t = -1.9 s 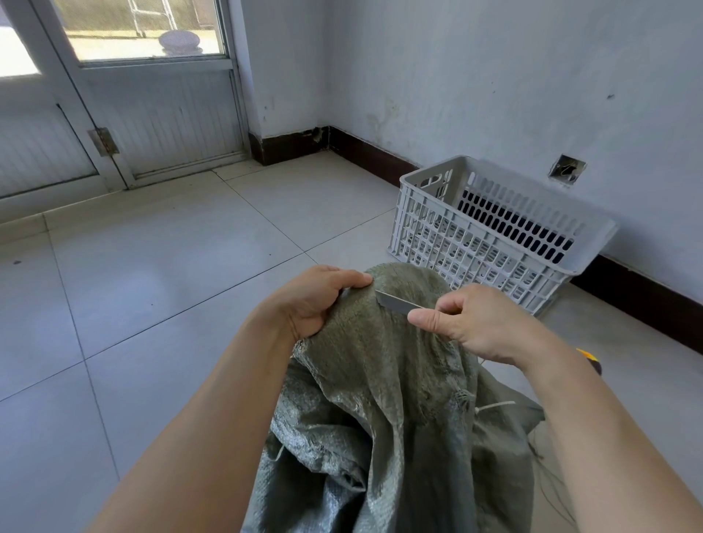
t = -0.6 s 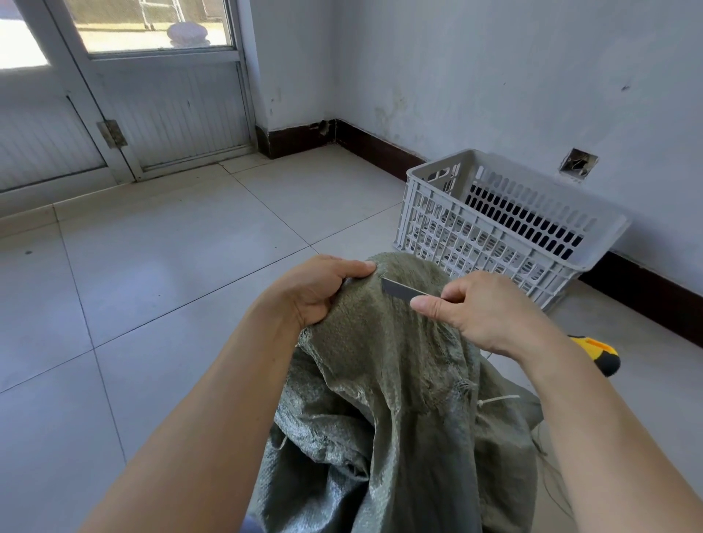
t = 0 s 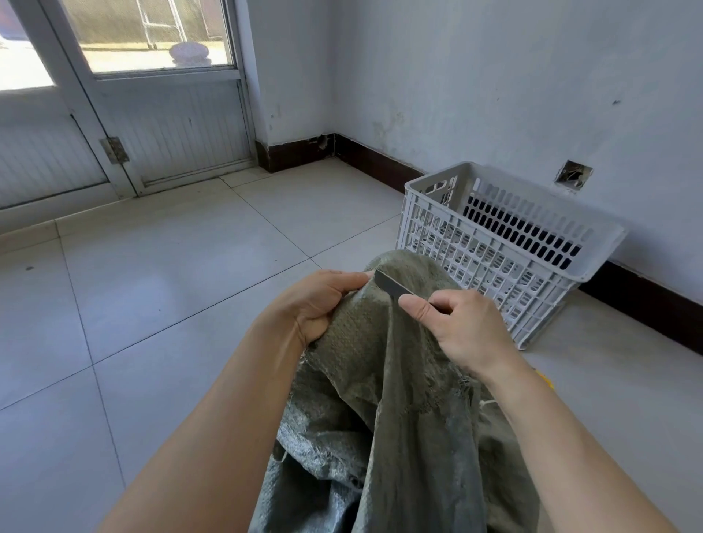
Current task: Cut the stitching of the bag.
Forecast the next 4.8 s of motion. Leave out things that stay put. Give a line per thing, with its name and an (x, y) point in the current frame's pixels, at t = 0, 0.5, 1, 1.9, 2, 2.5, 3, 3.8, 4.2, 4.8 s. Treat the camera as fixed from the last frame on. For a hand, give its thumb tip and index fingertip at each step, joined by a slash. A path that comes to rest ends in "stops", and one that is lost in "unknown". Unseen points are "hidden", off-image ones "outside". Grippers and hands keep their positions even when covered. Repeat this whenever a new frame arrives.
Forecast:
green woven sack: (390, 396) (381, 409) (391, 419) (393, 437) (391, 435) (381, 435) (392, 438) (393, 443) (401, 438) (400, 439)
yellow and black utility knife: (464, 331) (442, 368) (451, 365) (445, 366) (454, 385) (475, 384) (456, 345) (488, 355) (497, 349) (486, 343)
left hand: (376, 280)/(387, 292) (377, 290)/(384, 306) (387, 292)/(398, 300) (398, 334)/(399, 335) (386, 328)/(384, 324) (369, 314)/(364, 318) (404, 311)/(404, 320) (317, 320)/(338, 322) (417, 326)/(414, 336) (415, 339)/(415, 336)
right hand: (401, 293)/(441, 334) (397, 290)/(424, 341) (403, 285)/(425, 331) (406, 307)/(431, 349) (411, 303)/(433, 345) (456, 296)/(455, 335) (417, 303)/(422, 304) (437, 341)/(441, 335) (443, 331)/(440, 322) (435, 324)/(439, 318)

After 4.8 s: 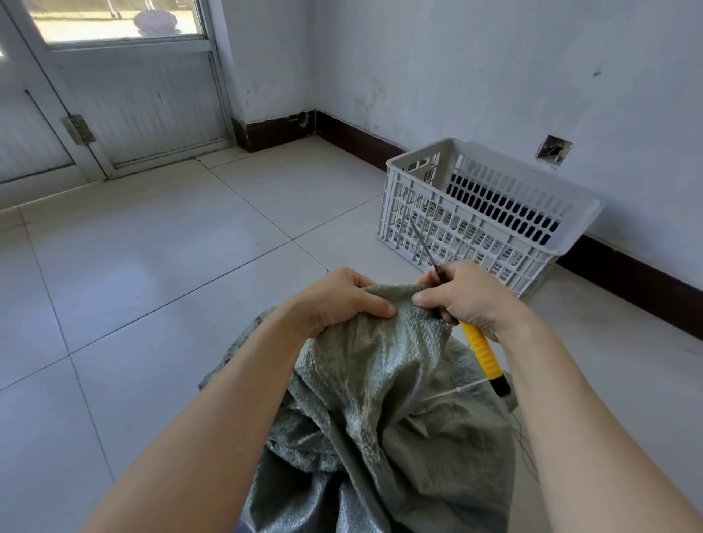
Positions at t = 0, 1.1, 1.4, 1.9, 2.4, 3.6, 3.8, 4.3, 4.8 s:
green woven sack: (379, 412) (374, 395) (373, 395) (371, 392) (367, 409) (376, 407) stops
yellow and black utility knife: (462, 316) (475, 319) (478, 319) (436, 333) (462, 344) (448, 335) (451, 330) (448, 321) (467, 325)
left hand: (393, 314)/(392, 312) (362, 269)/(363, 282) (363, 273)/(363, 287) (364, 265)/(370, 280) (369, 280)/(377, 299) (381, 274)/(386, 293) (383, 275)/(388, 291) (387, 275)/(394, 295) (385, 288)/(394, 294)
right hand: (413, 300)/(417, 293) (392, 297)/(429, 326) (394, 298)/(439, 320) (380, 283)/(410, 313) (394, 282)/(417, 323) (396, 290)/(402, 294) (403, 292)/(406, 295) (396, 287)/(402, 282) (410, 270)/(423, 279)

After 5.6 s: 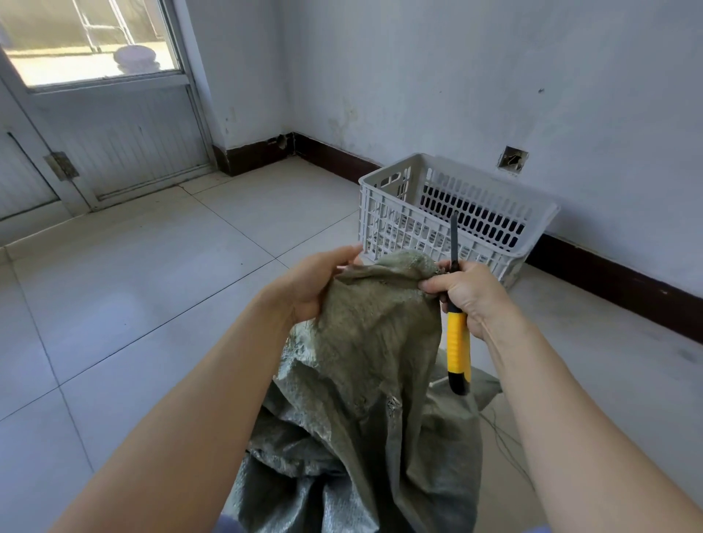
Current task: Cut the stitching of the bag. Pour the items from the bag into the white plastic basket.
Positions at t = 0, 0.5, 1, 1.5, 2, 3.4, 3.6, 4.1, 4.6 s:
green woven sack: (365, 398) (378, 420) (405, 422) (398, 349) (348, 311) hidden hidden hidden hidden
yellow and black utility knife: (456, 313) (530, 365) (529, 459) stops
left hand: (371, 256)/(365, 275) (382, 268)/(385, 263) (458, 296)/(462, 285) (375, 260)/(385, 250) (273, 158)/(283, 147) unknown
right hand: (419, 290)/(431, 270) (468, 319)/(490, 319) (489, 398)/(492, 403) (465, 177)/(459, 169) (428, 155)/(417, 154) unknown

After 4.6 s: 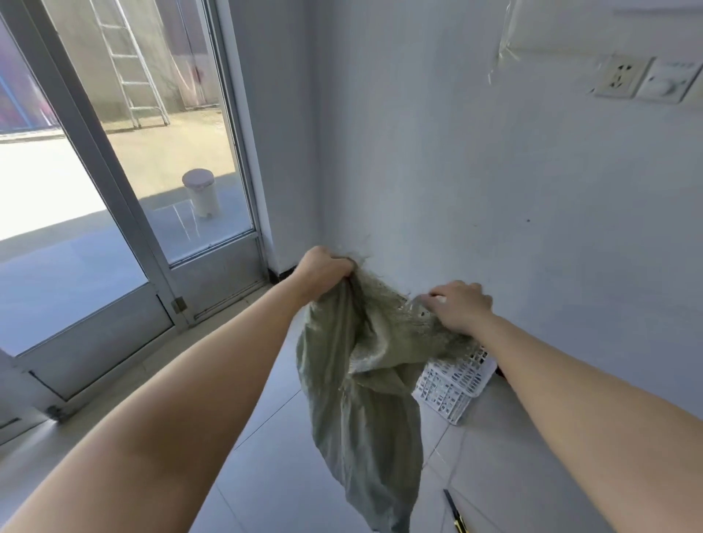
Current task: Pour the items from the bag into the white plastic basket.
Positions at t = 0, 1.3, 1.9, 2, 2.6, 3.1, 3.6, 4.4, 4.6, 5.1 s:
green woven sack: (368, 385) (397, 420) (405, 423) (405, 422) (393, 419) (413, 430) (443, 438) (437, 434) (435, 443) (442, 446)
left hand: (345, 272)/(340, 273) (394, 330)/(393, 326) (444, 338)/(443, 337) (439, 337)/(442, 333) (421, 313)/(430, 312) (408, 337)/(408, 341) (431, 372)/(426, 372) (438, 316)/(441, 352) (429, 354)/(428, 360) (447, 348)/(437, 357)
right hand: (419, 291)/(429, 298) (427, 307)/(408, 307) (460, 304)/(444, 307) (464, 307)/(449, 312) (424, 309)/(417, 329) (437, 342)/(432, 348) (451, 345)/(459, 345) (434, 338)/(440, 355) (447, 362)/(452, 369) (442, 347)/(434, 346)

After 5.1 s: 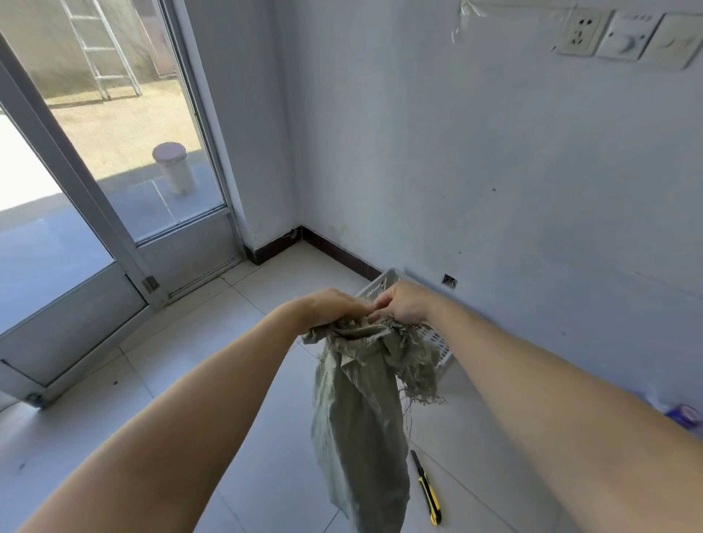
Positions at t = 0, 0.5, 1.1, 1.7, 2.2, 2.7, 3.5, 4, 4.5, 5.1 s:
green woven sack: (365, 409) (368, 413) (362, 404) (330, 378) (314, 348) (341, 303) (340, 222) (352, 212) (387, 219) (389, 184)
left hand: (372, 316)/(362, 325) (373, 310)/(366, 320) (370, 326)/(368, 304) (327, 300)/(319, 315) (256, 306)/(258, 311) (307, 236)/(312, 234) (358, 156)/(369, 144) (339, 190)/(337, 171) (383, 162)/(394, 158) (401, 165)/(395, 176)
right hand: (374, 315)/(368, 315) (385, 304)/(381, 305) (361, 293)/(358, 294) (385, 293)/(379, 293) (392, 260)/(371, 260) (371, 238)/(378, 233) (353, 185)/(347, 189) (373, 133)/(362, 139) (399, 162)/(392, 171) (388, 136)/(383, 145)

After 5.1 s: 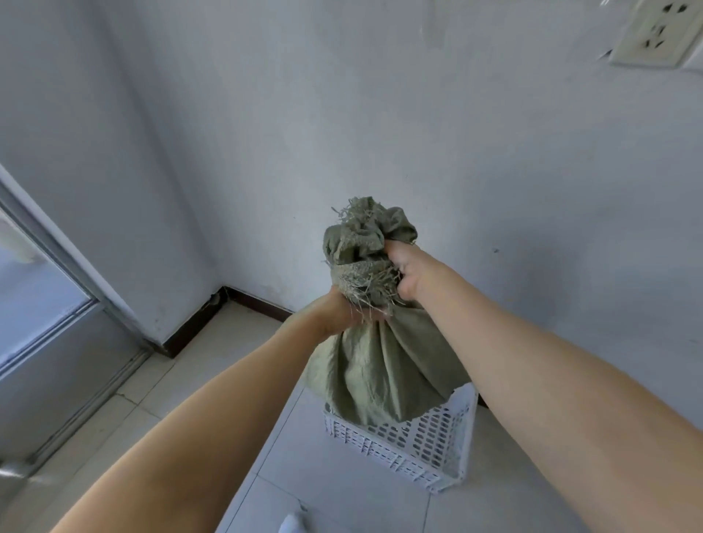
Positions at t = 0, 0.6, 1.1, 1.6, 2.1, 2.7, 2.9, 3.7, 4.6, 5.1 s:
green woven sack: (379, 335) (358, 352) (382, 373) (387, 398) (397, 421) (393, 418) (393, 416) (382, 413) (390, 402) (417, 373)
left hand: (397, 302)/(378, 302) (366, 280)/(374, 281) (369, 319)/(376, 321) (372, 342)/(376, 342) (383, 369)/(375, 363) (394, 377)/(382, 381) (406, 374)/(393, 370) (404, 355)/(408, 358) (377, 368)/(381, 368) (407, 371)/(393, 347)
right hand: (356, 240)/(351, 260) (395, 353)/(400, 347) (431, 362)/(426, 365) (420, 386)/(434, 383) (425, 389)/(428, 394) (417, 368)/(425, 364) (425, 368)/(432, 369) (419, 411)/(433, 427) (445, 379)/(443, 377) (451, 340)/(453, 337)

